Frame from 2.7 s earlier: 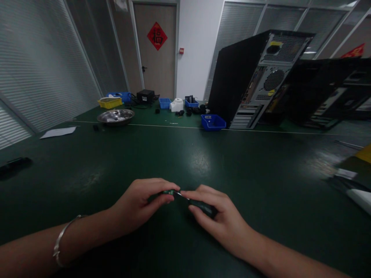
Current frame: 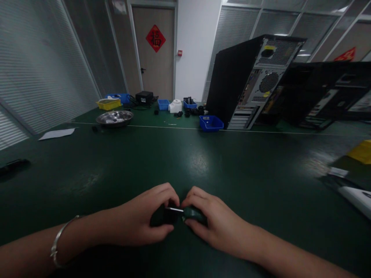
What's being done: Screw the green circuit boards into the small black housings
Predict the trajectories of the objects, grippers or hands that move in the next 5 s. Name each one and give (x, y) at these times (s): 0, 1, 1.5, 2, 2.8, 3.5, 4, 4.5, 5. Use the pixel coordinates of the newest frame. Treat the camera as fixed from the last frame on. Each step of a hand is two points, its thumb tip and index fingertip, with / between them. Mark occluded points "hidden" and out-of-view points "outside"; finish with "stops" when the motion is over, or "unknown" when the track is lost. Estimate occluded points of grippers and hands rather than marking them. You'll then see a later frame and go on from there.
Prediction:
dark green-handled screwdriver: (191, 213) (193, 213) (199, 206) (199, 203) (199, 198) (197, 202) (198, 203) (195, 209) (195, 206)
small black housing: (170, 216) (178, 201) (164, 175) (102, 140) (159, 165) (169, 191) (171, 189) (172, 198) (174, 193)
small green circuit board: (183, 219) hidden hidden hidden (155, 165) (167, 188) (168, 186) (170, 197) (170, 191)
left hand: (168, 228)/(178, 214) (185, 223)/(187, 201) (164, 177)/(171, 167) (105, 131)/(105, 130) (159, 167)/(164, 164) (172, 195)/(179, 190) (173, 193)/(179, 188) (175, 206)/(179, 188) (172, 192)/(181, 190)
right hand: (192, 221)/(182, 214) (187, 219)/(180, 209) (190, 212)/(182, 194) (191, 209)/(183, 200) (191, 202)/(185, 183) (191, 206)/(178, 191) (190, 206)/(178, 190) (190, 215)/(177, 199) (190, 215)/(179, 199)

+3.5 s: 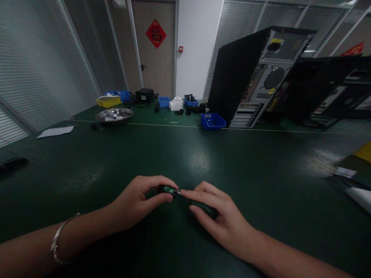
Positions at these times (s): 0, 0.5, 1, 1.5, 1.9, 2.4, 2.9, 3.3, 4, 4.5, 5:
dark green-handled screwdriver: (199, 205) (200, 206) (198, 212) (198, 209) (200, 205) (200, 204) (200, 206) (202, 208) (196, 216) (200, 210) (201, 206)
small black housing: (170, 192) (172, 191) (173, 201) (175, 195) (173, 190) (169, 191) (174, 194) (175, 211) (177, 208) (152, 160) (93, 140)
small green circuit board: (168, 189) (169, 188) (171, 199) (171, 193) (171, 189) (169, 190) (171, 191) (177, 205) (181, 217) hidden hidden
left hand: (173, 197)/(180, 191) (174, 195)/(180, 189) (176, 209)/(180, 190) (173, 194)/(182, 192) (174, 197)/(180, 190) (172, 197)/(177, 188) (176, 198)/(180, 189) (177, 210)/(188, 198) (183, 225)/(185, 203) (153, 157)/(157, 151) (93, 130)/(95, 129)
right hand: (193, 209)/(179, 193) (193, 208)/(179, 192) (192, 219)/(179, 201) (192, 218)/(180, 201) (193, 211)/(182, 197) (193, 206)/(181, 194) (194, 208)/(181, 196) (192, 217)/(183, 196) (188, 224)/(181, 211) (192, 217)/(185, 196) (192, 215)/(184, 201)

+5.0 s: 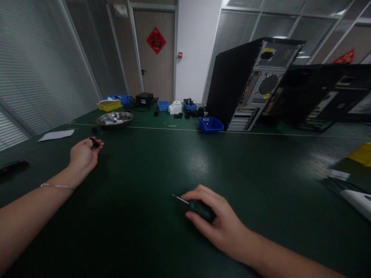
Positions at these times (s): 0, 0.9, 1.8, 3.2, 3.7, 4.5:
small black housing: (94, 143) (163, 180) (169, 199) stops
small green circuit board: hidden (160, 180) (167, 198) (167, 196) (168, 200) (167, 196)
left hand: (94, 133)/(96, 132) (166, 183)/(174, 175) (170, 204)/(178, 199) (171, 203)/(180, 199) (167, 203)/(177, 198) (171, 202)/(179, 201)
right hand: (189, 216)/(182, 203) (192, 207)/(181, 189) (189, 212)/(175, 197) (189, 214)/(174, 199) stops

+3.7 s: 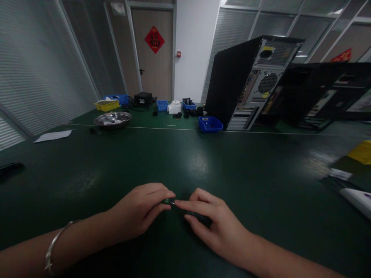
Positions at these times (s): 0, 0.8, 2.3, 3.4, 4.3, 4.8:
small black housing: (170, 203) (169, 201) (169, 198) (170, 201) (168, 199) (167, 196)
small green circuit board: (168, 202) (166, 198) (167, 196) (169, 200) (170, 198) (163, 193)
left hand: (166, 205)/(176, 200) (170, 204)/(178, 203) (170, 202)/(179, 199) (173, 211)/(176, 194) (174, 216)/(183, 192) (169, 201)/(182, 187)
right hand: (189, 218)/(173, 203) (188, 218)/(173, 203) (189, 215)/(174, 201) (191, 213)/(179, 200) (183, 214)/(171, 200) (187, 212)/(178, 198)

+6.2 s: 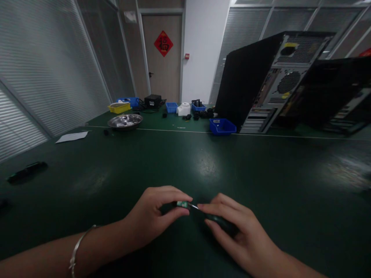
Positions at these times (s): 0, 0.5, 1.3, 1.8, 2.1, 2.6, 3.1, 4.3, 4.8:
dark green-handled screwdriver: (216, 219) (216, 218) (225, 208) (213, 225) (205, 233) (221, 224) (220, 228) (210, 242) (216, 235)
small black housing: (184, 205) (188, 206) (185, 226) (183, 239) (187, 240) (196, 223) (197, 220) (199, 222) (125, 144)
small green circuit board: (182, 204) (184, 202) (191, 223) (196, 238) (196, 240) (203, 225) (203, 227) hidden hidden
left hand: (187, 213)/(195, 203) (187, 206)/(196, 205) (188, 231)/(202, 242) outside/(185, 237) (191, 267)/(191, 246) (199, 244)/(203, 215) (202, 232)/(201, 213) (208, 243)/(211, 229) (123, 143)/(131, 138)
right hand: (210, 222)/(195, 211) (208, 222)/(196, 212) (215, 209)/(206, 201) (202, 245)/(199, 221) (201, 254)/(200, 237) (207, 234)/(205, 220) (207, 240)/(204, 228) (201, 252)/(194, 236) (209, 245)/(196, 227)

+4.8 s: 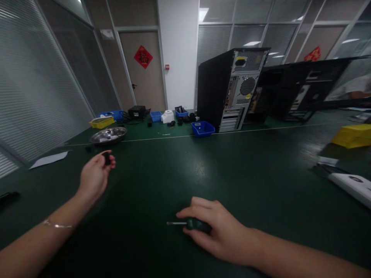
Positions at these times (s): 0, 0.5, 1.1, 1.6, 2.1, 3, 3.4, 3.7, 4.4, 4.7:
dark green-handled screwdriver: (194, 224) (195, 220) (195, 207) (196, 207) (195, 211) (192, 214) (194, 215) stops
small black housing: (107, 158) (84, 159) (164, 203) (164, 203) (167, 208) stops
left hand: (105, 157)/(112, 151) (108, 153)/(114, 153) (168, 206)/(173, 205) (165, 205)/(171, 201) (167, 214)/(175, 203) (168, 213)/(176, 214) (169, 214)/(176, 210) (168, 212)/(175, 213) (170, 210)/(176, 209) (170, 211)/(176, 210)
right hand: (188, 234)/(176, 221) (188, 230)/(178, 221) (190, 212)/(180, 192) (190, 212)/(176, 201) (189, 216)/(175, 204) (186, 220)/(170, 204) (188, 219)/(171, 202) (187, 221)/(171, 204) stops

